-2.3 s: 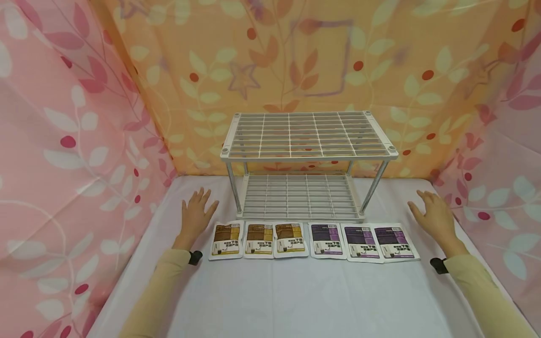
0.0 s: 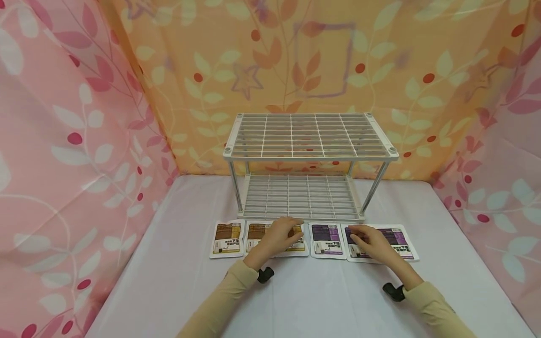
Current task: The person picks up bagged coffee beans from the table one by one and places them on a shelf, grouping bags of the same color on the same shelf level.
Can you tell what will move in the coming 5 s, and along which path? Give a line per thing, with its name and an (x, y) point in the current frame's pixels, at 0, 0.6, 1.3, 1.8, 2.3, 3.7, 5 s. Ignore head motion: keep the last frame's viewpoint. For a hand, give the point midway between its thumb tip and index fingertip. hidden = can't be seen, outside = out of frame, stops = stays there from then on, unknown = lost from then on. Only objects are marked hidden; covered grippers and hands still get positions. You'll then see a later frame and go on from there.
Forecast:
purple and white coffee bag: (327, 240) (327, 240) (327, 240) (327, 239) (329, 237) (317, 215) (302, 202)
left hand: (303, 229) (313, 239) (318, 242) (320, 242) (321, 244) (307, 228) (292, 217)
right hand: (350, 234) (342, 238) (338, 240) (337, 241) (340, 243) (327, 228) (313, 216)

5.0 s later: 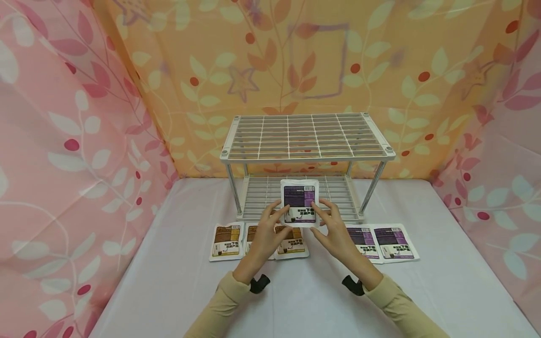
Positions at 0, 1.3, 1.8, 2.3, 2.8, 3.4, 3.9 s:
purple and white coffee bag: (300, 203) (279, 187) (269, 175) (261, 166) (255, 157) (251, 148) (250, 144)
left hand: (290, 218) (269, 206) (258, 198) (249, 188) (241, 176) (236, 163) (236, 157)
right hand: (311, 217) (292, 205) (281, 196) (271, 187) (264, 176) (259, 165) (257, 158)

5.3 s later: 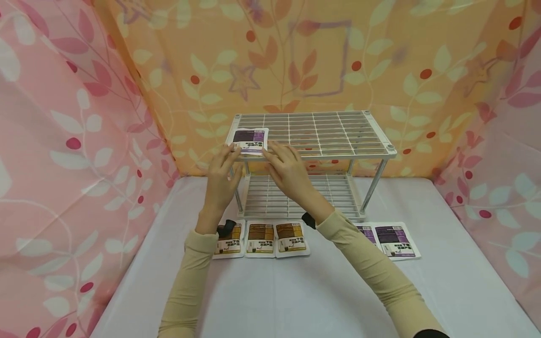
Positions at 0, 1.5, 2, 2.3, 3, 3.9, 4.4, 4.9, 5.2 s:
left hand: (240, 157) (267, 183) (284, 194) (289, 197) (308, 211) (329, 228) (339, 235) (344, 239) (347, 241)
right hand: (263, 158) (301, 180) (316, 189) (323, 194) (338, 205) (354, 218) (364, 225) (371, 231) (373, 235)

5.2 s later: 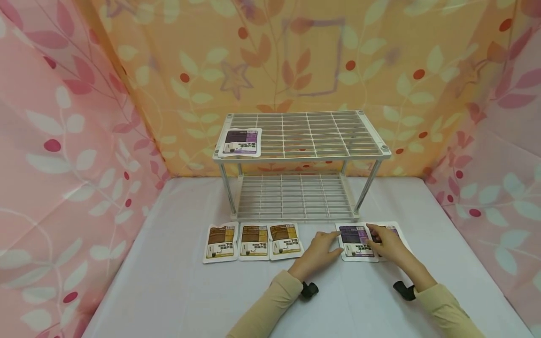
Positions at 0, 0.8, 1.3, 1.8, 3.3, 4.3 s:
purple and white coffee bag: (357, 242) (352, 241) (346, 239) (341, 233) (315, 214) (305, 200)
left hand: (342, 242) (345, 246) (339, 246) (332, 241) (304, 225) (294, 214)
right hand: (368, 235) (360, 242) (353, 242) (349, 238) (323, 226) (311, 215)

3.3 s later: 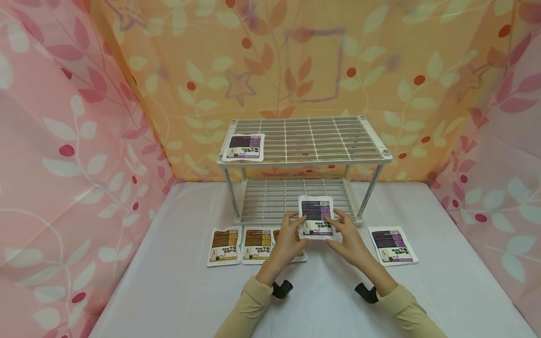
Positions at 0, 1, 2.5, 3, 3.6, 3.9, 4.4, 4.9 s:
purple and white coffee bag: (316, 217) (305, 202) (303, 177) (303, 166) (304, 155) (303, 152) (301, 150) (301, 147)
left hand: (306, 228) (296, 217) (292, 199) (292, 190) (293, 175) (293, 170) (293, 165) (292, 160)
right hand: (325, 230) (313, 218) (313, 200) (309, 191) (310, 175) (309, 170) (309, 164) (310, 160)

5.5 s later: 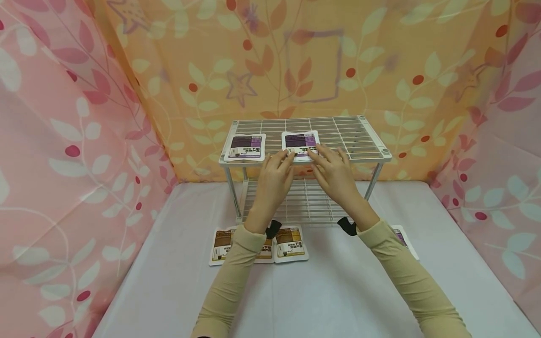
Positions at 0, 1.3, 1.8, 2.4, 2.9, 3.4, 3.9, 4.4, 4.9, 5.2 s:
purple and white coffee bag: (400, 241) (400, 241) (400, 241) (400, 241) (400, 241) (400, 241) (400, 241) (389, 243) (387, 241) (387, 238)
left hand: (293, 161) (315, 190) (325, 204) (344, 225) (359, 239) (370, 246) (379, 251) (382, 253) (386, 251) (383, 246)
right hand: (309, 159) (338, 182) (352, 191) (368, 198) (378, 208) (390, 218) (402, 232) (405, 244) (404, 249) (403, 249)

